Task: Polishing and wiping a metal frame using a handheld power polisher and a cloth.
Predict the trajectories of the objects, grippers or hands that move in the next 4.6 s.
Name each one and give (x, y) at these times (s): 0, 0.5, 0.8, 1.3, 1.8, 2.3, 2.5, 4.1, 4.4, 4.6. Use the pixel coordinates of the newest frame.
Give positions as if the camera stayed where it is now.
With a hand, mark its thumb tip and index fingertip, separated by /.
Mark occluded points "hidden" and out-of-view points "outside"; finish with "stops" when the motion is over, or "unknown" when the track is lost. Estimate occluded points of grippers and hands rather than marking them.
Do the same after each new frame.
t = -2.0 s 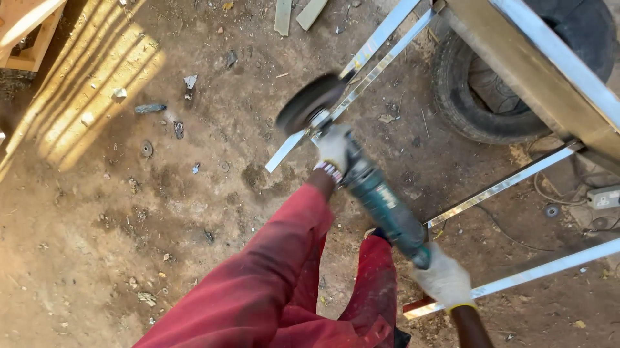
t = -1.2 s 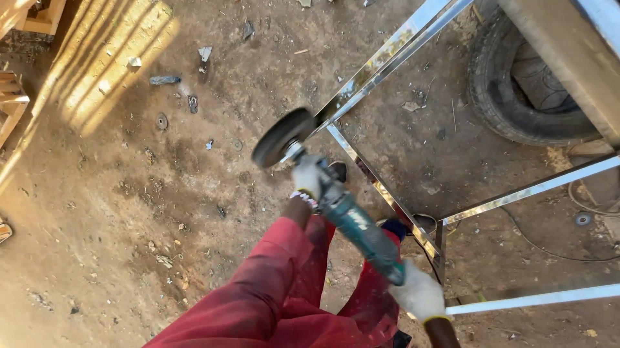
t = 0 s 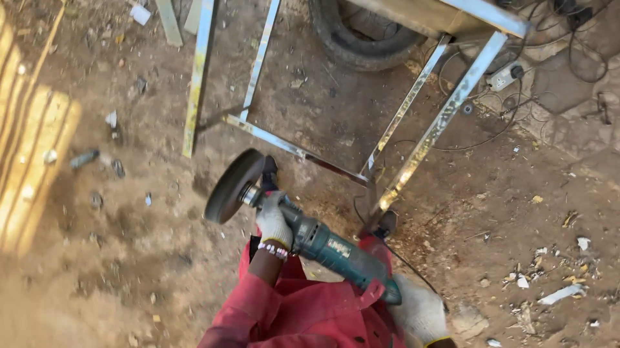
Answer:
green handheld power polisher: (308, 237) (419, 286) (349, 298) (307, 318) (414, 286) (454, 242) (464, 234) hidden hidden hidden
shiny metal table frame: (349, 82) (349, 82) (349, 82) (349, 82) (349, 82) (349, 82) (349, 82) (403, 121) (384, 95) (368, 72)
left hand: (284, 190)/(284, 193) (387, 245)/(386, 251) (313, 263)/(310, 267) (269, 292)/(258, 295) (378, 253)/(376, 254) (430, 205)/(425, 206) (434, 194)/(434, 198) unknown
right hand: (390, 295)/(396, 285) outside/(512, 339) (427, 334)/(422, 317) (400, 339)/(396, 319) (520, 338)/(515, 333) (532, 292)/(531, 283) (541, 299)/(535, 272) outside unknown

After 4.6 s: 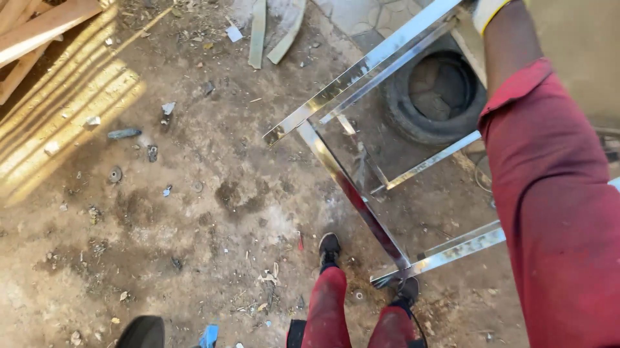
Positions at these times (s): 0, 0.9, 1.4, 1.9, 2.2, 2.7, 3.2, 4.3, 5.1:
green handheld power polisher: hidden (242, 279) (209, 188) (200, 164) (225, 160) (335, 152) (438, 142) (479, 146) (456, 118)
shiny metal table frame: (466, 144) (434, 69) (413, 105) (387, 110) (384, 59) stops
blue polishing compound bar: hidden (212, 248) (201, 128) (216, 92) (231, 77) (406, 61) (495, 115) hidden (536, 80)

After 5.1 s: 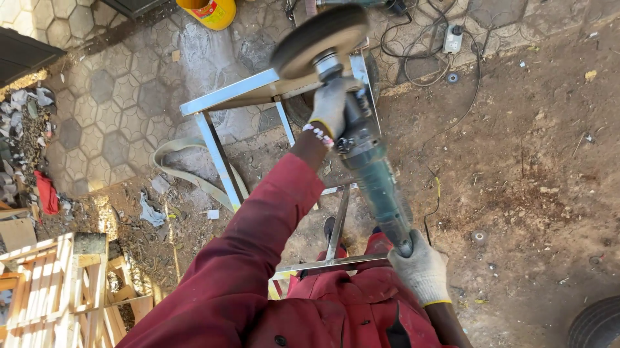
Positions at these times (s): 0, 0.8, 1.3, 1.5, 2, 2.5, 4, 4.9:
green handheld power polisher: (359, 147) (337, 153) (235, 171) (220, 169) (223, 160) (226, 168) (366, 138) (384, 136)
blue polishing compound bar: (360, 94) (330, 104) (275, 113) (255, 116) (209, 123) (212, 130) (370, 88) hidden
left hand: (363, 87)/(360, 87) (327, 95)/(324, 94) (219, 125)/(227, 122) (204, 127)/(215, 125) (202, 112)/(216, 114) (203, 121)/(205, 125) (373, 74)/(369, 72) (386, 72)/(380, 71)
right hand: (396, 253)/(402, 250) (377, 260)/(384, 255) (297, 249)/(310, 235) (288, 241)/(302, 228) (288, 242)/(300, 228) (295, 240)/(302, 232) (378, 266)/(386, 263) (398, 262)/(404, 255)

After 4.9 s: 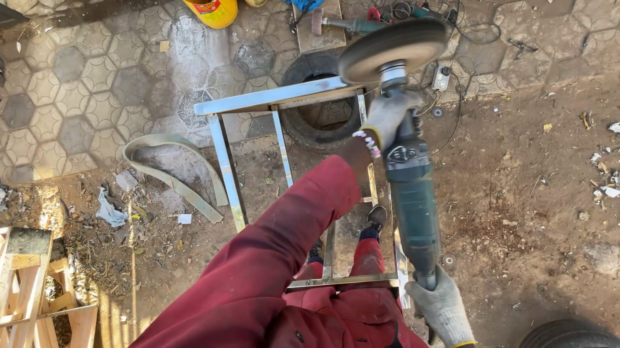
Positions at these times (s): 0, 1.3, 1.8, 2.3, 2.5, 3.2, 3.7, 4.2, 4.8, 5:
green handheld power polisher: (408, 162) (333, 178) (240, 179) (293, 227) (308, 235) (307, 250) (300, 257) (294, 261) (284, 270) (279, 277)
blue polishing compound bar: hidden (329, 131) (227, 138) (275, 176) (304, 152) (409, 66) (396, 75) (418, 70) (243, 106) (209, 107)
left hand: (421, 105)/(411, 102) (330, 121)/(324, 122) (229, 132)/(231, 134) (273, 174)/(266, 178) (287, 168)/(285, 170) (271, 197)/(269, 208) (262, 208)/(262, 219) (253, 217)/(252, 228) (241, 228)/(246, 243) (239, 236)/(242, 250)
right hand: (408, 285)/(413, 278) (371, 289)/(376, 271) (299, 276)/(310, 258) (315, 186)/(319, 176) (292, 171)/(295, 163) (410, 74)/(412, 56) (399, 79)/(399, 69) (412, 82)/(415, 72) (244, 111)/(239, 94) (208, 111)/(209, 102)

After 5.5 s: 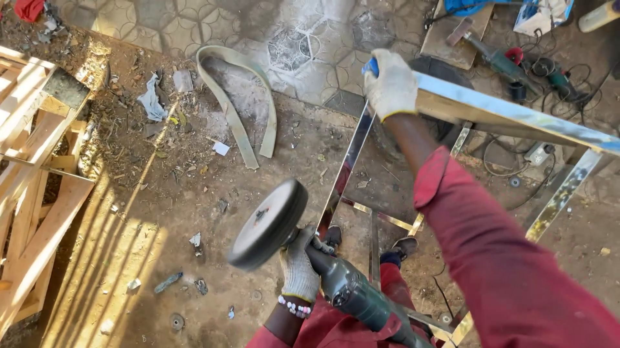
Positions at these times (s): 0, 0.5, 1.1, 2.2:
green handheld power polisher: (343, 284) (341, 287) (336, 289) (328, 302)
blue polishing compound bar: (371, 68) (380, 52) (374, 68) (378, 71)
left hand: (313, 227)/(313, 244) (312, 229)/(317, 241) (308, 234)/(311, 242) (298, 248)/(297, 263)
right hand: (369, 73)/(371, 60) (382, 55)/(382, 51) (376, 78)/(374, 78) (380, 77)/(377, 75)

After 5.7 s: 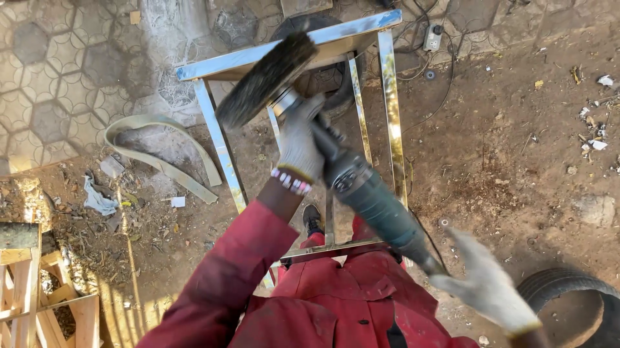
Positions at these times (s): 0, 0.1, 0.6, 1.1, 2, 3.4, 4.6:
green handheld power polisher: (349, 176) (369, 162) (403, 121) (416, 129) (410, 136) (300, 144) (251, 147)
left hand: (323, 98)/(319, 113) (348, 75)/(341, 90) (422, 44)/(416, 45) (444, 54)/(438, 57) (426, 60)/(421, 65) (284, 83)/(281, 89) (221, 89)/(223, 93)
right hand: (427, 276)/(451, 236) (414, 264)/(427, 243) (405, 237)/(409, 233) (407, 244)/(412, 240) (418, 246)/(419, 239) (362, 237)/(362, 226) (315, 236)/(316, 224)

